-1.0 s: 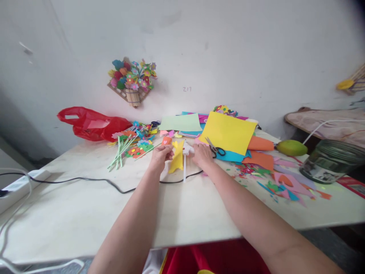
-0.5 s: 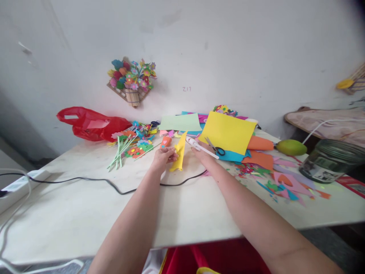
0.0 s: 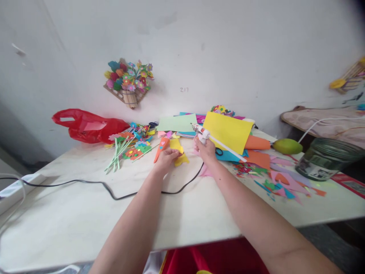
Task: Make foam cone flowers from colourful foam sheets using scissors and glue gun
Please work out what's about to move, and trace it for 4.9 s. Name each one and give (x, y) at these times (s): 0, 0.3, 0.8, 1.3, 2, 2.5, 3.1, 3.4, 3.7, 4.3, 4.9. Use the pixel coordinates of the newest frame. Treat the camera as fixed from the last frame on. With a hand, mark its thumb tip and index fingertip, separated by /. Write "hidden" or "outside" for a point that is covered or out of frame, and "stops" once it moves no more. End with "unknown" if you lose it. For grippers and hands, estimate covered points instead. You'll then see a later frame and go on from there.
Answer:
white hot glue gun: (202, 134) (196, 137) (191, 142) stops
left hand: (181, 152)/(179, 153) (175, 149)/(173, 151) (171, 148)/(168, 151) (171, 148)/(169, 151) (173, 148)/(170, 151) (173, 149)/(170, 152) (173, 149)/(171, 151) stops
right hand: (195, 139)/(196, 138) (188, 144)/(191, 147) (183, 150)/(189, 153) (182, 153)/(187, 154) (182, 153)/(189, 154) (183, 152)/(189, 154) (183, 152)/(189, 154) (182, 153)/(189, 155) (182, 154)/(189, 156) (182, 153)/(189, 155) (183, 151)/(189, 154)

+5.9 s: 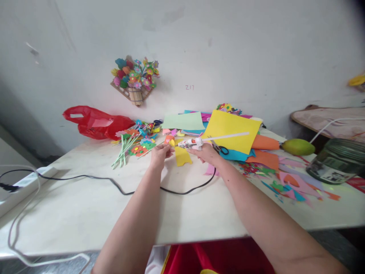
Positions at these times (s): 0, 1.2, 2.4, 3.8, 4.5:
white hot glue gun: (194, 143) (191, 131) (174, 127) (171, 129) (176, 126)
small yellow foam heart: (172, 142) (154, 141) (152, 137) (161, 138) (161, 139)
left hand: (172, 144)/(170, 146) (156, 142)/(156, 143) (152, 139)/(153, 141) (159, 140)/(159, 142) (160, 141)/(160, 143)
right hand: (187, 151)/(193, 154) (181, 136)/(184, 136) (168, 135)/(169, 133) (165, 136)/(167, 135) (168, 131)/(171, 132)

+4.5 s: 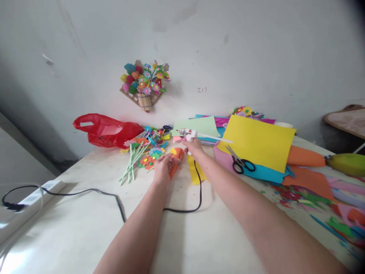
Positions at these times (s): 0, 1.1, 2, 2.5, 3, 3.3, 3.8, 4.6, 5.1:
white hot glue gun: (189, 135) (191, 147) (190, 147) (190, 147) (190, 148) (190, 149) (190, 147) (200, 150) (205, 157)
right hand: (180, 141)/(183, 142) (184, 157)/(193, 157) (185, 158)/(191, 156) (185, 157)/(191, 156) (185, 158)/(194, 158) (185, 158)/(193, 158) (183, 155)/(190, 156) (203, 154)/(203, 147) (209, 161)/(209, 154)

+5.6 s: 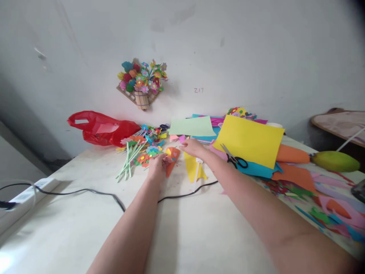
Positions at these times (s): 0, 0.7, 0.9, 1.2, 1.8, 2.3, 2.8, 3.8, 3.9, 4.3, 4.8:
orange foam cone with hearts: (172, 159) (172, 159) (172, 159) (175, 162) (178, 148) (179, 149) (178, 150) (178, 150) (178, 150) (180, 152) (178, 170)
left hand: (167, 154)/(166, 156) (167, 153)/(167, 156) (167, 153)/(167, 156) (166, 154)/(166, 156) (167, 148)/(168, 149) (171, 151)/(174, 154) unknown

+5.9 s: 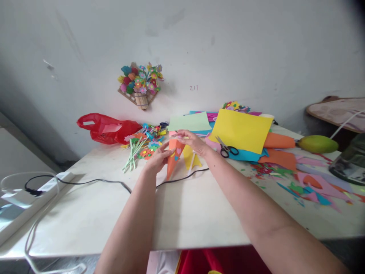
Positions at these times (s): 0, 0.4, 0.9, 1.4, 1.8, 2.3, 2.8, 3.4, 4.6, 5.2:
orange foam cone with hearts: (174, 153) (165, 145) (169, 144) (171, 147) (172, 148) (170, 151) (168, 146) stops
small yellow foam heart: hidden (165, 146) (168, 146) (169, 149) (170, 151) (172, 155) (169, 150) hidden hidden hidden
left hand: (175, 150)/(174, 142) (164, 140)/(161, 140) (155, 139)/(156, 140) (163, 143)/(156, 138) (168, 152)/(162, 151) (170, 158)/(164, 158) (167, 149)/(163, 150) (164, 145)/(164, 146) (163, 143)/(162, 146) (161, 144)/(160, 146)
right hand: (178, 138)/(178, 136) (168, 149)/(173, 149) (176, 153)/(177, 152) (179, 153)/(177, 151) (181, 153)/(179, 152) (181, 154)/(178, 151) (176, 157)/(169, 145) (174, 158)/(168, 146) stops

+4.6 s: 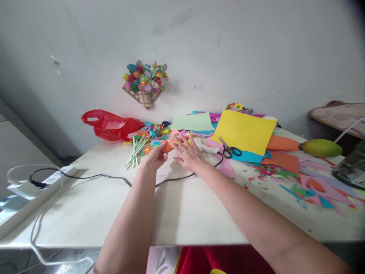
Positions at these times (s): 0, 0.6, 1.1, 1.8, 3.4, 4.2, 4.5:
orange foam cone with hearts: (169, 145) (170, 144) (171, 143) (170, 143) (172, 145) (169, 140) (170, 137)
right hand: (175, 158)/(171, 144) (175, 157)/(170, 143) (175, 155)/(172, 142) (177, 155)/(172, 142) (185, 147)/(182, 137) (180, 149)/(181, 154) (177, 147)/(176, 151)

